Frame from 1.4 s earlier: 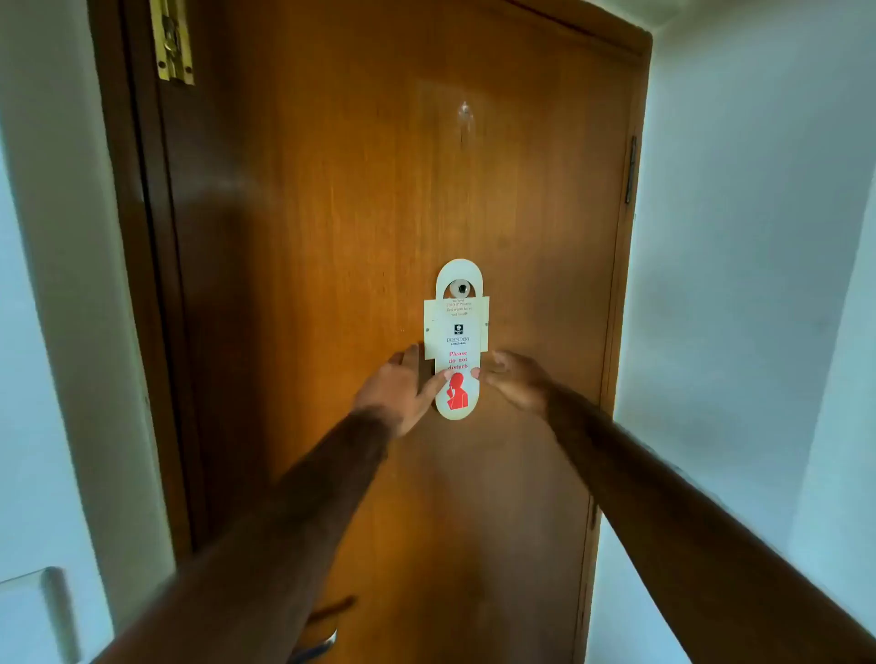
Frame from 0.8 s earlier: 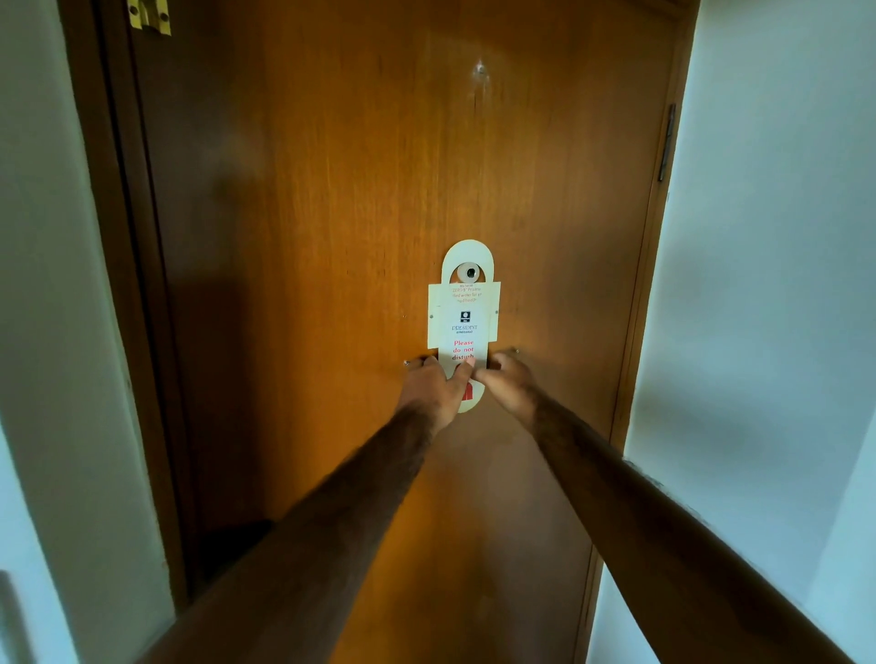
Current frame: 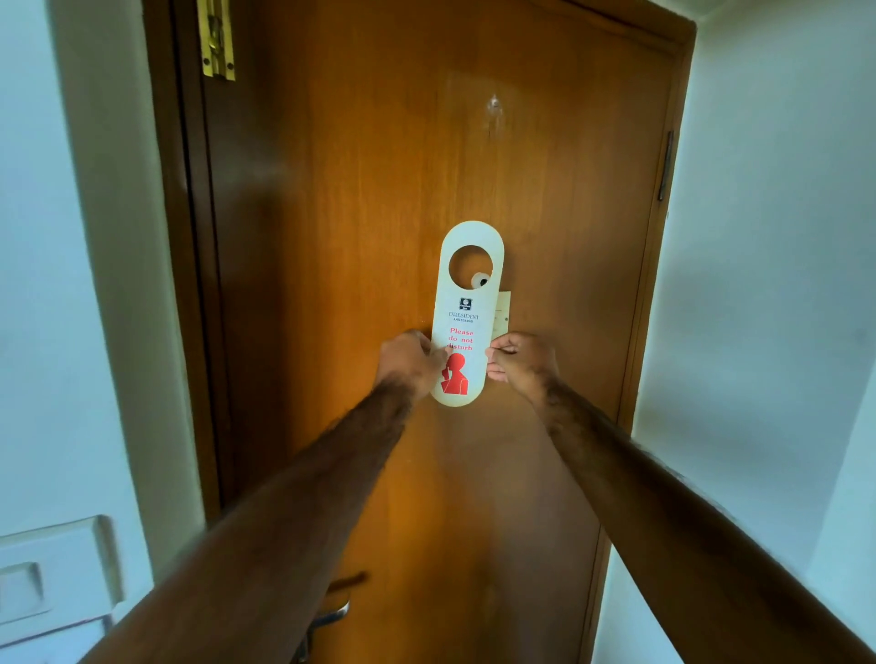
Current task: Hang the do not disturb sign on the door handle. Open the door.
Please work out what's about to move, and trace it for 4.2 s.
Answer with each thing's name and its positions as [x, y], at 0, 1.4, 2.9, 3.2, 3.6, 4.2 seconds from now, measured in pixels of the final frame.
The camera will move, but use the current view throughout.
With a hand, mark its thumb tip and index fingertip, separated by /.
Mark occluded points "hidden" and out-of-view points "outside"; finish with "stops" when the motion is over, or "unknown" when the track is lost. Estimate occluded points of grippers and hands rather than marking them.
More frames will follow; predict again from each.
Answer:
white do not disturb sign: [464, 315] [283, 422] [279, 484] [268, 528] [225, 607] outside
brown wooden door: [438, 452] [426, 424] [419, 486] [428, 509] [436, 523] [467, 600]
left hand: [455, 347]/[434, 341] [264, 445]/[263, 441] [259, 513]/[259, 508] [247, 559]/[251, 548] [202, 646]/[222, 611] outside
right hand: [485, 353]/[492, 348] [281, 628]/[306, 622] outside outside outside outside

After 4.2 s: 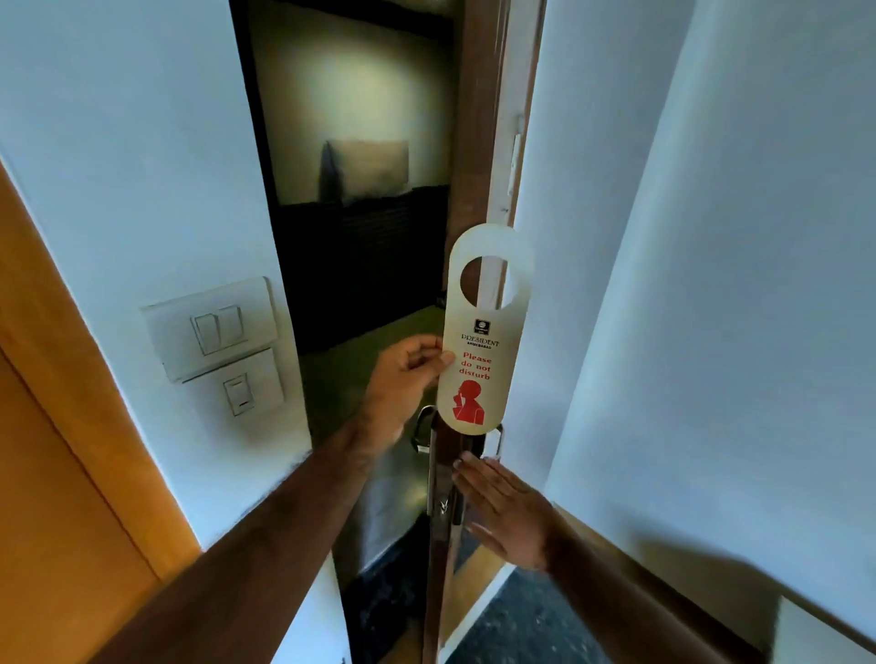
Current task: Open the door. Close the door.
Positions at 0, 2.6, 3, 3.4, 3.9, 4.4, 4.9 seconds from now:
white do not disturb sign: [482, 330] [521, 487] [521, 487] hidden hidden hidden hidden
brown wooden door: [493, 281] [590, 328] [571, 336] [506, 390] [448, 353] [428, 284] [415, 272]
left hand: [447, 360]/[451, 351] [513, 503]/[515, 468] [542, 336]/[526, 283] [548, 307]/[576, 250] [438, 293]/[451, 243] [390, 285]/[394, 238] [370, 265]/[352, 224]
right hand: [470, 526]/[460, 474] [587, 483]/[555, 470] [557, 482]/[529, 463] [503, 493]/[471, 460] [489, 505]/[467, 452] [410, 430]/[405, 404] [384, 429]/[381, 401]

